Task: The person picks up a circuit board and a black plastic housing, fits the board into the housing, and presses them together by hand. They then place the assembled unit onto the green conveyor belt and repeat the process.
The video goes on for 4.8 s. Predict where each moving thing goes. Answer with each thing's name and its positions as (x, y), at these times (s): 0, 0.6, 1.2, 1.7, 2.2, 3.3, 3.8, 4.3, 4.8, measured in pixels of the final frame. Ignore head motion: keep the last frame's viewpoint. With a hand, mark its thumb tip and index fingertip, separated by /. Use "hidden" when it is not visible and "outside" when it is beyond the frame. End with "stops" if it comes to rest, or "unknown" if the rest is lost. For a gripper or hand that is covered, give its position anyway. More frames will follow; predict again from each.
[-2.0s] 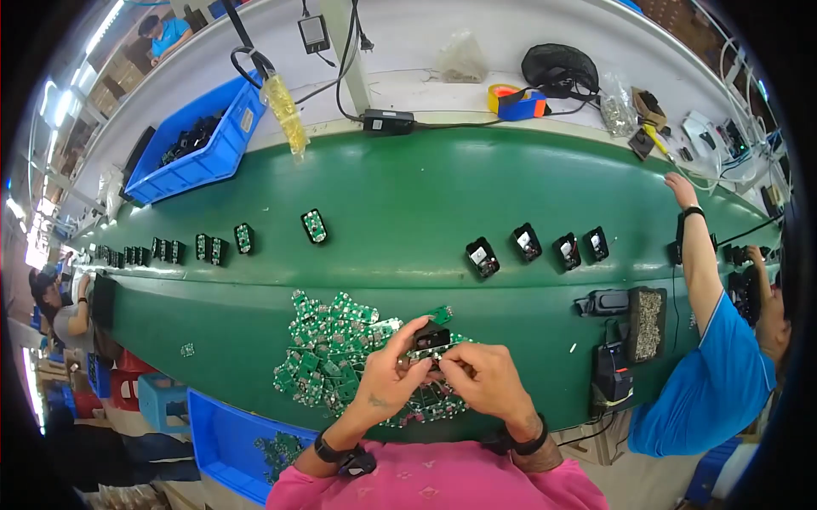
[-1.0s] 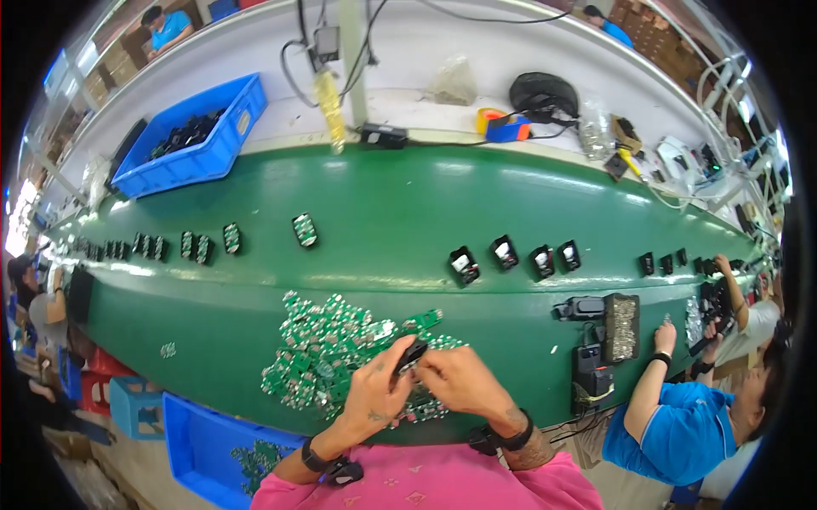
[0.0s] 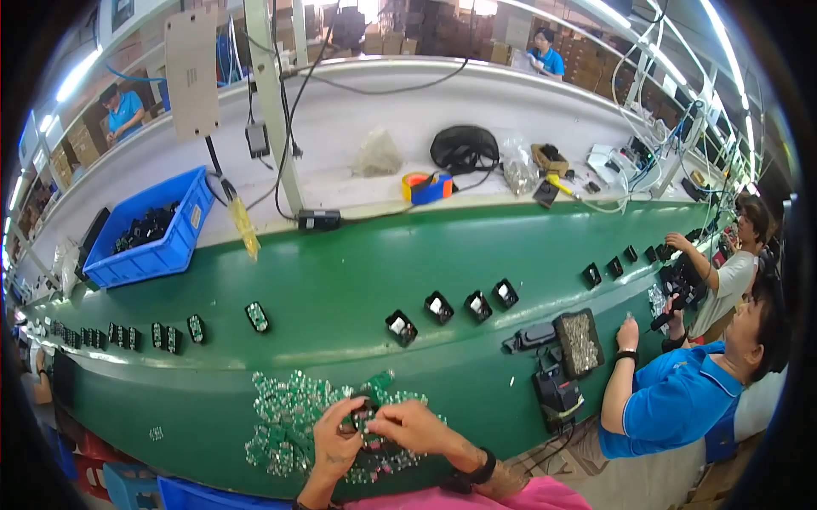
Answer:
black plastic housing: (361, 416) (362, 394) (337, 391) (332, 383) (309, 399) (255, 320) (240, 311) stops
green circuit board: (363, 419) (364, 397) (337, 393) (332, 384) (307, 400) (255, 320) (240, 310) stops
black plastic housing: (401, 328) (401, 328) (401, 328) (401, 328) (401, 328) (401, 328) (401, 328) (349, 415) (331, 431)
left hand: (357, 429)/(359, 403) (365, 411)/(361, 384) (365, 408)/(360, 380) (364, 396)/(358, 370) (352, 376)/(352, 358) (305, 345)/(290, 313) (276, 320)/(251, 290) (339, 417)/(323, 389) (316, 427)/(321, 407)
right hand: (369, 425)/(383, 430) (374, 401)/(384, 405) (377, 404)/(364, 370) (372, 394)/(365, 372) (354, 382)/(359, 357) (380, 395)/(383, 363) (391, 351)/(410, 325) (352, 431)/(355, 405) (391, 383)/(380, 368)

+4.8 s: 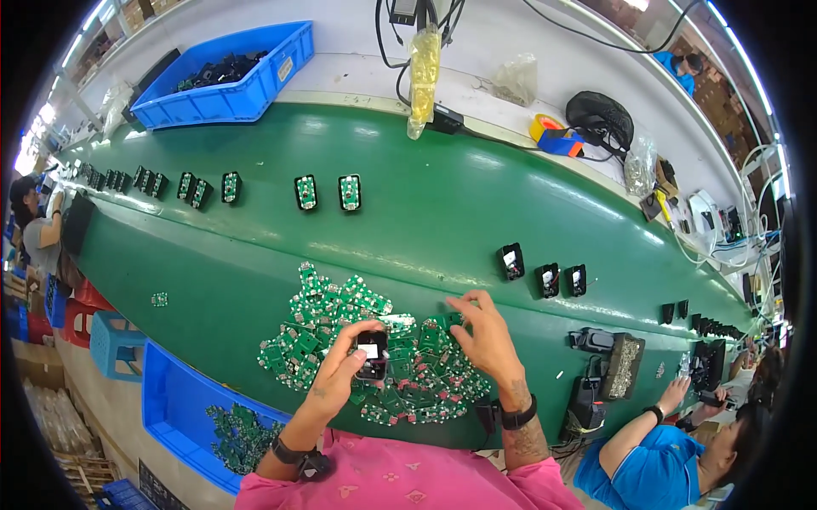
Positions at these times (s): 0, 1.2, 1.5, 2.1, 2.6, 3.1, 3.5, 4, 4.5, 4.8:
black plastic housing: (370, 356) (436, 345) (446, 341) (449, 336) (452, 342) (453, 343) (454, 339) (454, 346) (452, 349) (460, 340)
green circuit board: hidden (464, 337) (455, 349) (449, 350) (452, 355) (456, 354) (457, 351) (456, 356) (453, 358) (457, 348)
left hand: (364, 353)/(376, 329) (449, 352)/(447, 354) (460, 364)/(449, 326) (452, 360)/(454, 313) (450, 360)/(459, 317) (448, 360)/(460, 316) (452, 359)/(460, 312) (448, 363)/(465, 319) (444, 368)/(469, 326) (445, 361)/(463, 323)
right hand: (458, 327)/(455, 307) (469, 350)/(476, 343) (468, 356)/(470, 346) (470, 353)/(469, 341) (464, 356)/(455, 352) (468, 363)/(470, 361) (465, 369)/(467, 368) (465, 370)/(468, 369) (463, 372)/(462, 370) (453, 370)/(458, 371)

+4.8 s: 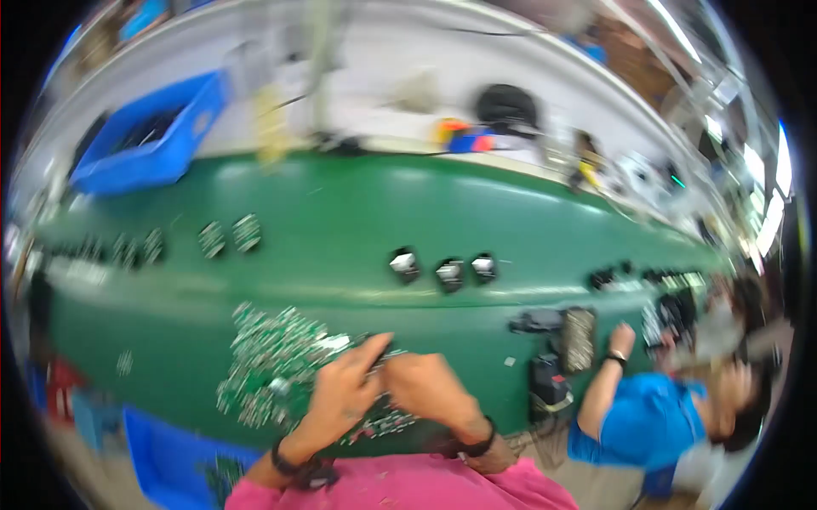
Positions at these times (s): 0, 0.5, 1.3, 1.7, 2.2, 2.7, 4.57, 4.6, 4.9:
black plastic housing: (378, 351) (349, 343) (349, 368) (349, 367) (364, 357) (358, 361) (287, 239) (287, 236) (265, 247)
green circuit board: (382, 360) (355, 352) (352, 370) (353, 369) (365, 361) (358, 364) (285, 238) (286, 235) (264, 245)
left hand: (373, 373)/(378, 335) (341, 355)/(326, 308) (348, 376)/(335, 335) (340, 368)/(336, 339) (354, 362)/(346, 331) (335, 370)/(345, 336) (281, 233)/(278, 221) (279, 232)/(276, 219) (349, 273)/(331, 234)
right hand: (385, 381)/(391, 380) (365, 352)/(368, 350) (351, 367)/(359, 376) (352, 378)/(364, 379) (361, 357)/(358, 373) (359, 371)/(365, 376) (415, 351)/(418, 338) (417, 352)/(421, 339) (373, 350)/(385, 341)

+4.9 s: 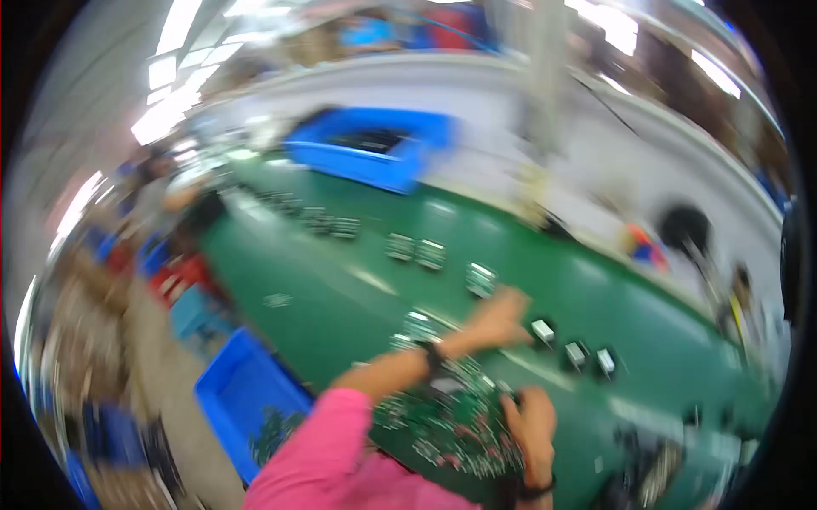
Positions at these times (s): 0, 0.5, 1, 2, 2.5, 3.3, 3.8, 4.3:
black plastic housing: (543, 333) (551, 325) hidden hidden hidden (484, 388) (503, 398) (501, 395)
left hand: (521, 332)/(522, 294) (546, 344)/(552, 309) (528, 395)/(531, 369) (488, 414)/(512, 392) (487, 400)/(491, 397) (491, 396)/(483, 396) (502, 401)/(497, 399) (502, 399)/(499, 395)
right hand: (506, 401)/(518, 399) (532, 375)/(535, 374) (555, 369)/(552, 355) (526, 393)/(529, 373) (506, 400)/(509, 393) (511, 395)/(523, 384) (517, 407)/(523, 396) (514, 406)/(519, 393)

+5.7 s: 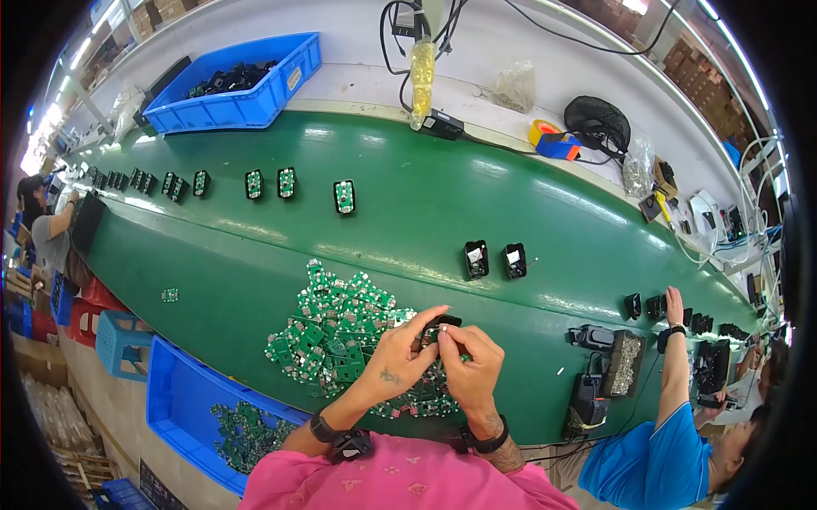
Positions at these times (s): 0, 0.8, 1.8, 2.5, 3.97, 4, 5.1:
black plastic housing: (438, 329) (428, 322) (428, 331) (406, 326) (437, 331) (433, 332) (448, 330)
green circuit board: (437, 337) (434, 331) (433, 339) (408, 333) (439, 332) (436, 334) (446, 338)
left hand: (432, 348)/(441, 310) (425, 341)/(428, 303) (424, 349)/(432, 312) (407, 344)/(408, 310) (426, 341)/(432, 308) (425, 342)/(430, 309) (439, 341)/(448, 315)
right hand: (443, 335)/(447, 325) (442, 340)/(445, 337) (440, 347)/(444, 349) (433, 338)/(437, 336) (446, 343)/(450, 353) (445, 343)/(450, 353) (449, 342)/(464, 308)

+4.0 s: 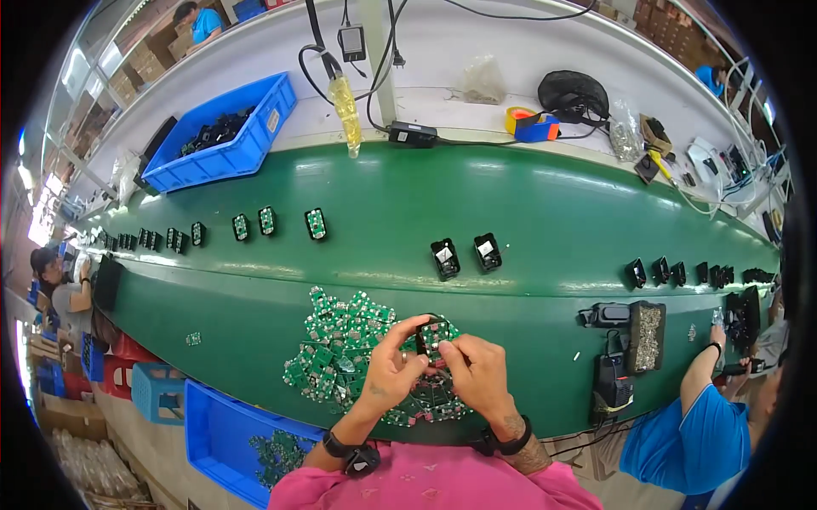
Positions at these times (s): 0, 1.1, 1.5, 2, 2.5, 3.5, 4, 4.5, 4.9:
black plastic housing: (433, 339) (444, 335) (392, 251) (370, 233) stops
green circuit board: (435, 340) (443, 342) (390, 251) (370, 232) stops
black plastic housing: (444, 258) (444, 258) (444, 258) (444, 258) (437, 256) (398, 361) (406, 378) stops
green circuit board: hidden hidden (445, 332) (445, 328) (435, 336) (427, 367) (421, 373) (420, 374) (422, 380)
left hand: (424, 349)/(423, 317) (433, 346)/(436, 321) (390, 246)/(393, 236) (423, 277)/(412, 228) (434, 270)/(418, 236) (416, 375)/(423, 365) (424, 391)/(410, 343) (425, 382)/(414, 346) (429, 387)/(420, 352)
right hand: (441, 348)/(450, 357) (444, 346)/(453, 312) (454, 348)/(457, 327) (453, 338)/(466, 331) (438, 336)/(451, 326) (442, 360)/(437, 358) (435, 370)/(443, 357) (436, 374)/(429, 370) (433, 380)/(429, 379)

